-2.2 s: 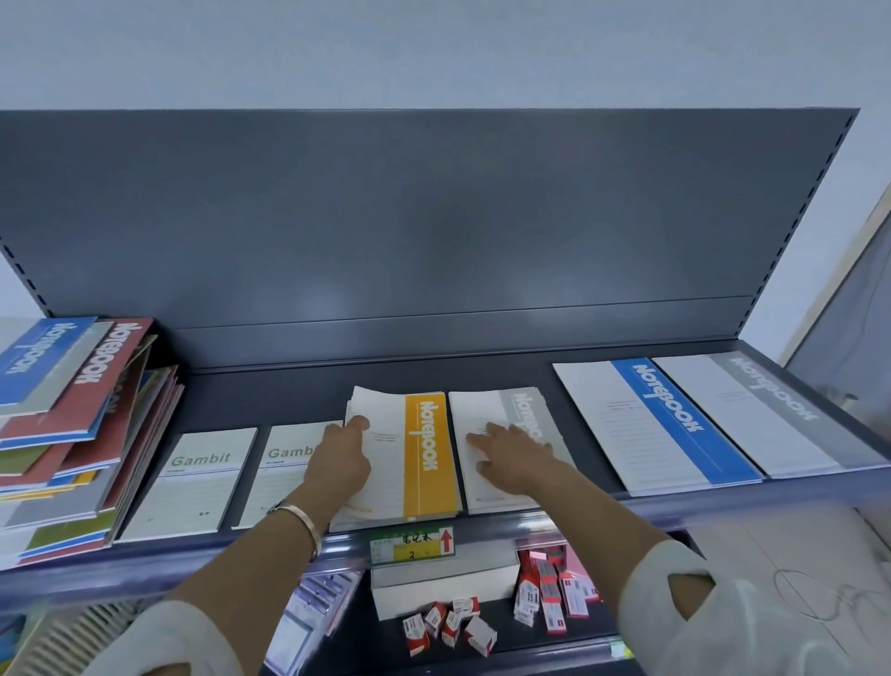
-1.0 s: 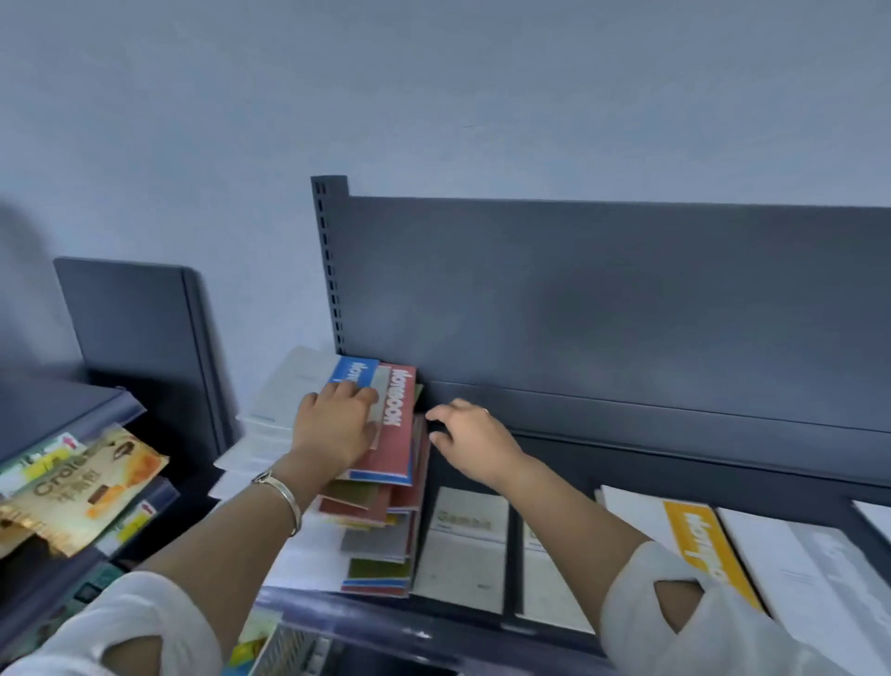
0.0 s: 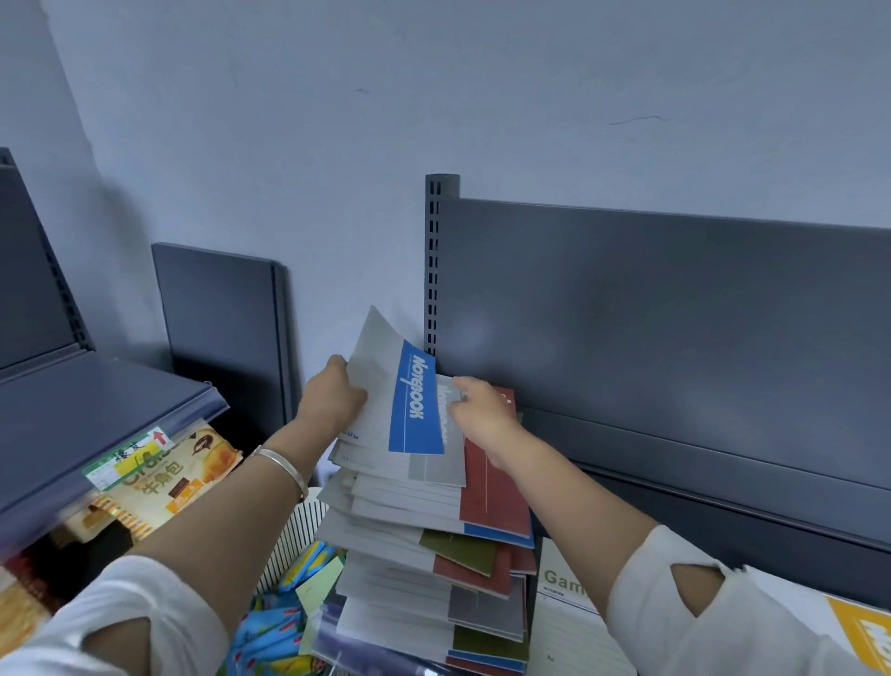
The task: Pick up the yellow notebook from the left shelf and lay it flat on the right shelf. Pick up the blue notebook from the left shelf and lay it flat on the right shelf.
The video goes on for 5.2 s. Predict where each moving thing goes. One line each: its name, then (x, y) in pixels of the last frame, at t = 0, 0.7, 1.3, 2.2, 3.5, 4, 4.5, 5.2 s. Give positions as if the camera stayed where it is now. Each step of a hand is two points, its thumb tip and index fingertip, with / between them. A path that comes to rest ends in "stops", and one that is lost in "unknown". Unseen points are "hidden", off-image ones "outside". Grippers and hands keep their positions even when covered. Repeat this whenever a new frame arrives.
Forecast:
small blue-striped notebook: (393, 387) (506, 377) (855, 562) outside outside stops
small gray-striped notebook: (406, 463) (490, 486) (854, 575) outside outside stops
small gray-striped notebook: hidden hidden (381, 393) (381, 393) (381, 393) (411, 417) (462, 367) (839, 533)
left hand: (355, 388)/(347, 380) (483, 386)/(470, 378) (807, 538)/(815, 476) (823, 666)/(796, 589) (500, 469)/(498, 434) (374, 427)/(349, 419) (419, 372)/(418, 360) (827, 532)/(823, 541)
right hand: (456, 403)/(448, 386) (533, 400)/(546, 403) outside outside (573, 486)/(558, 456) (440, 448)/(432, 432) (494, 397)/(493, 388) outside

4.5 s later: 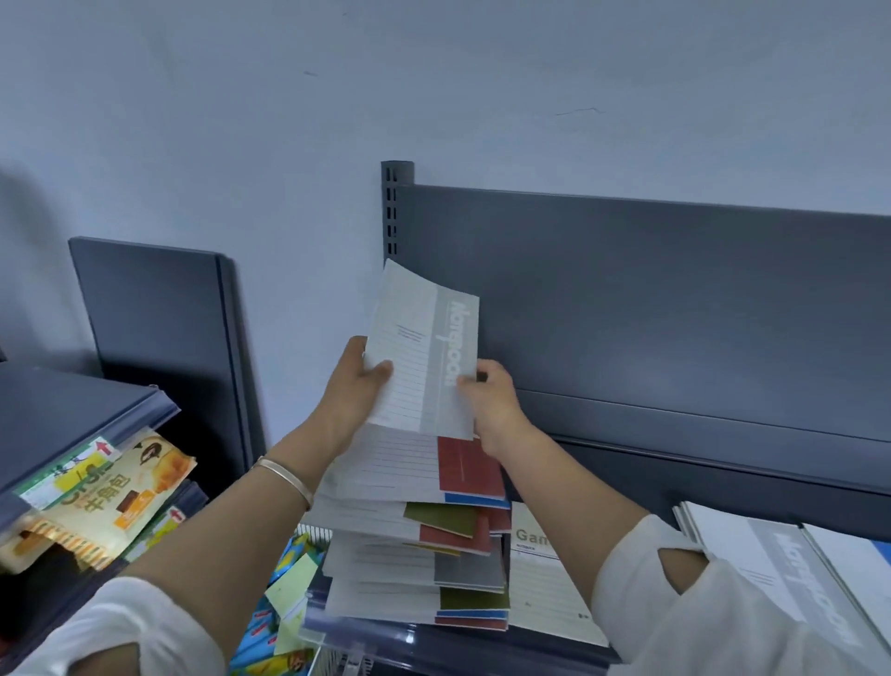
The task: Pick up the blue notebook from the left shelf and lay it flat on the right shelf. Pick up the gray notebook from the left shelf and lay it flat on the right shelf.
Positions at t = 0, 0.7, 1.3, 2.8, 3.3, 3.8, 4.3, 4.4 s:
small gray-striped notebook: (423, 351) (742, 462) (881, 620) outside stops
large red-striped notebook: (418, 463) (418, 463) (418, 463) (436, 429) (460, 430) (561, 414) outside outside
large blue-striped notebook: hidden hidden hidden (476, 506) (397, 396) (483, 429) (851, 538) outside
left hand: (388, 355)/(386, 343) (743, 462)/(740, 469) (886, 635)/(861, 602) (443, 449)/(431, 415) (385, 404)/(373, 385) (492, 389)/(496, 383) outside outside
right hand: (460, 374)/(458, 366) (855, 491)/(853, 486) outside (473, 428)/(486, 423) (522, 420)/(529, 416) (615, 425)/(619, 425) outside outside

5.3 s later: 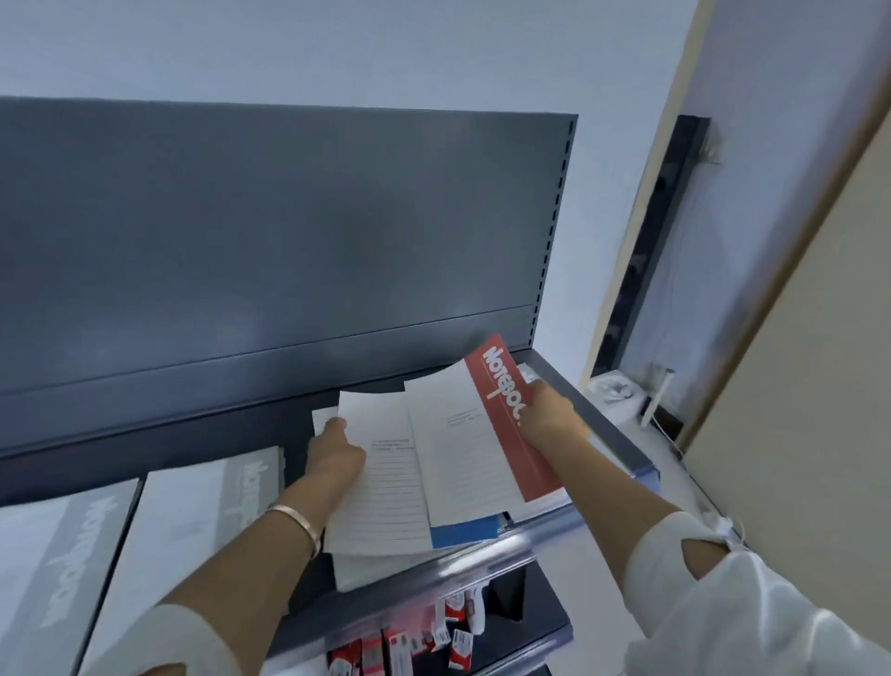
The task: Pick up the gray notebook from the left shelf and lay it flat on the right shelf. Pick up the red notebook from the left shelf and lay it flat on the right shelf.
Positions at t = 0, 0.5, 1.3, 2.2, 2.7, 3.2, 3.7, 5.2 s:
large red-striped notebook: (480, 432) (519, 437) (535, 427) stops
large blue-striped notebook: (387, 474) (378, 467) (470, 415) stops
yellow-striped notebook: hidden hidden hidden hidden hidden outside outside (243, 523)
left hand: (351, 452)/(344, 418) (462, 472)/(441, 437) (413, 458)/(399, 436) outside outside outside outside outside
right hand: (525, 406)/(522, 398) (558, 424)/(554, 396) (459, 445)/(450, 425) outside outside outside outside (226, 523)/(233, 482)

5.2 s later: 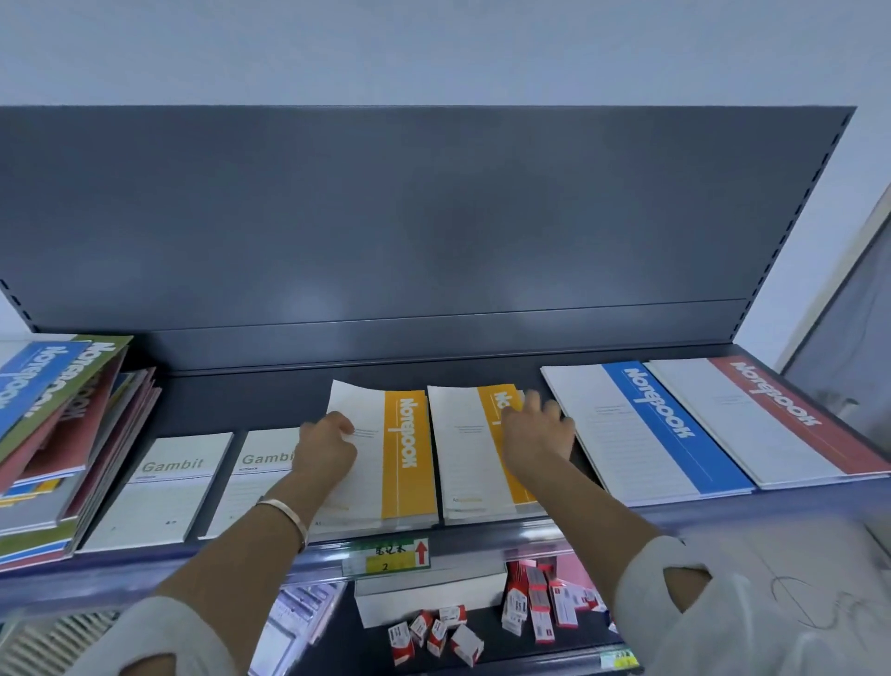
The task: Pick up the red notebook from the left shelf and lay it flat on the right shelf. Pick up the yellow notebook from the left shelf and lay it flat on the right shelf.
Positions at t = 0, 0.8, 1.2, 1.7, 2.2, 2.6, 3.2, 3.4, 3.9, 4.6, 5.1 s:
yellow-striped notebook: (480, 450) (513, 426) stops
small blue-striped notebook: (28, 379) (28, 379) (28, 379) outside outside (22, 336) (436, 375) (460, 404) (485, 441) (467, 442) (465, 444)
large green-striped notebook: (63, 394) (63, 394) (63, 394) (27, 453) (19, 419) (123, 339) (508, 381) (564, 399) (600, 418) (610, 432) (614, 416)
left hand: (334, 442)/(347, 425) (291, 431)/(293, 415) (23, 375)/(29, 355) outside outside outside (389, 380)/(387, 355) (424, 398)/(421, 353) (462, 443)/(462, 423) (557, 467)/(530, 431) (562, 462)/(533, 433)
right hand: (514, 437)/(510, 409) (377, 419)/(375, 406) (128, 381)/(136, 371) (69, 365)/(67, 375) (3, 381)/(0, 361) (134, 330)/(122, 323) (544, 370)/(538, 361) (625, 393)/(618, 377) (657, 398)/(659, 386) (682, 419)/(684, 399) (626, 438)/(615, 430)

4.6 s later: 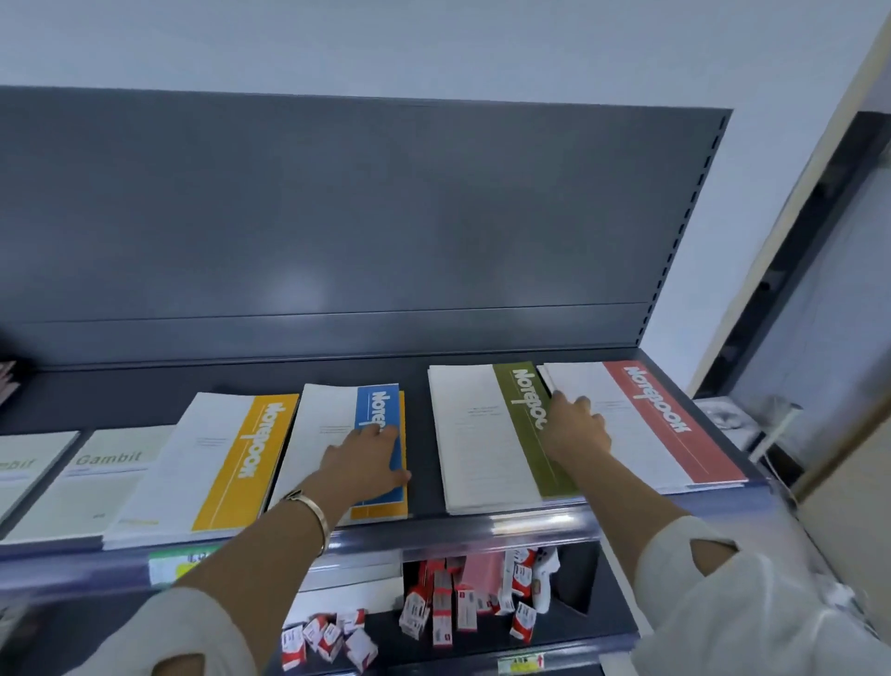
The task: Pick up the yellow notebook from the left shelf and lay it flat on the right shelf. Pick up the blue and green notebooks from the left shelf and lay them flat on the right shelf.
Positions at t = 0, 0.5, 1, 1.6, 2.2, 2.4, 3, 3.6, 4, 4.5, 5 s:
small blue-striped notebook: (341, 443) (338, 446) (363, 436) stops
large red-striped notebook: outside outside outside outside outside outside outside outside outside (98, 408) (186, 442)
small yellow notepad with orange spine: hidden hidden hidden hidden hidden hidden outside outside outside (70, 457) (112, 479)
left hand: (410, 471)/(394, 434) (413, 466)/(395, 436) (160, 407)/(158, 395) outside outside outside outside outside outside (7, 449)/(47, 429) (83, 494)/(77, 458)
right hand: (544, 424)/(554, 403) (485, 442)/(482, 434) (234, 396)/(244, 385) outside outside outside outside outside (25, 340)/(50, 333) (208, 363)/(217, 368) (260, 396)/(278, 396)

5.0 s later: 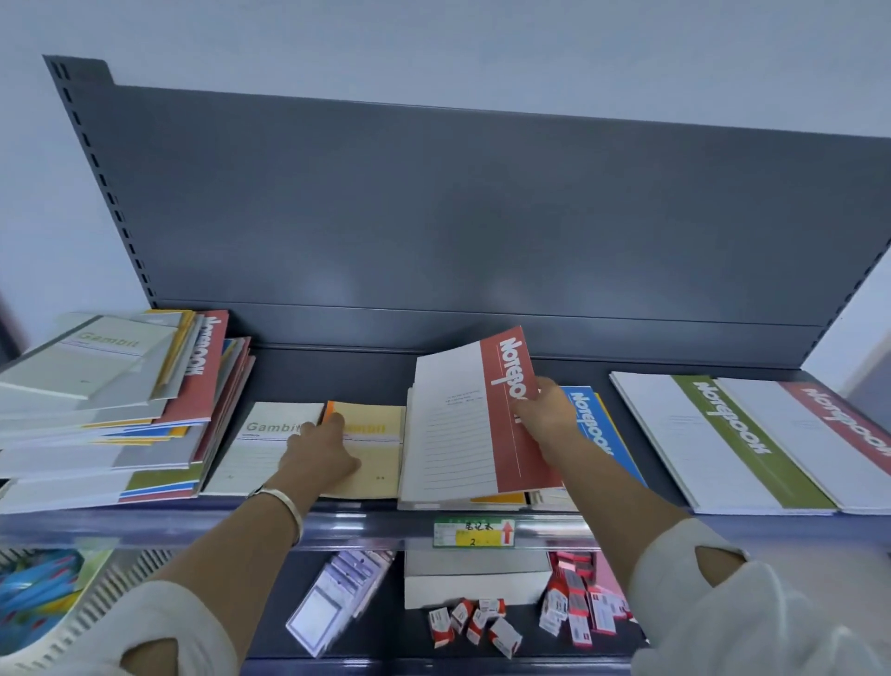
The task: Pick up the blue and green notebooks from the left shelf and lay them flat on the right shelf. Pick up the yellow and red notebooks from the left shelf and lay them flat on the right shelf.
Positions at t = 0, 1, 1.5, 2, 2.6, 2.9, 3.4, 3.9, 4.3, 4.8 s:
large red-striped notebook: (477, 421) (697, 401) (865, 432) (845, 443) (866, 444) (866, 444) hidden hidden hidden hidden
left hand: (356, 459)/(337, 428) (606, 367)/(608, 357) (773, 414)/(771, 400) (797, 455)/(774, 422) (757, 413)/(743, 393) (644, 390)/(633, 376) (309, 366)/(305, 355) (103, 375)/(91, 357) (49, 355)/(32, 339) (61, 356)/(26, 353)
right hand: (512, 386)/(516, 387) (740, 382)/(735, 370) outside/(877, 395) (853, 433)/(840, 410) (798, 417)/(778, 399) (680, 390)/(670, 374) (363, 357)/(361, 348) (193, 333)/(196, 329) (152, 342)/(169, 351) (140, 340)/(144, 349)

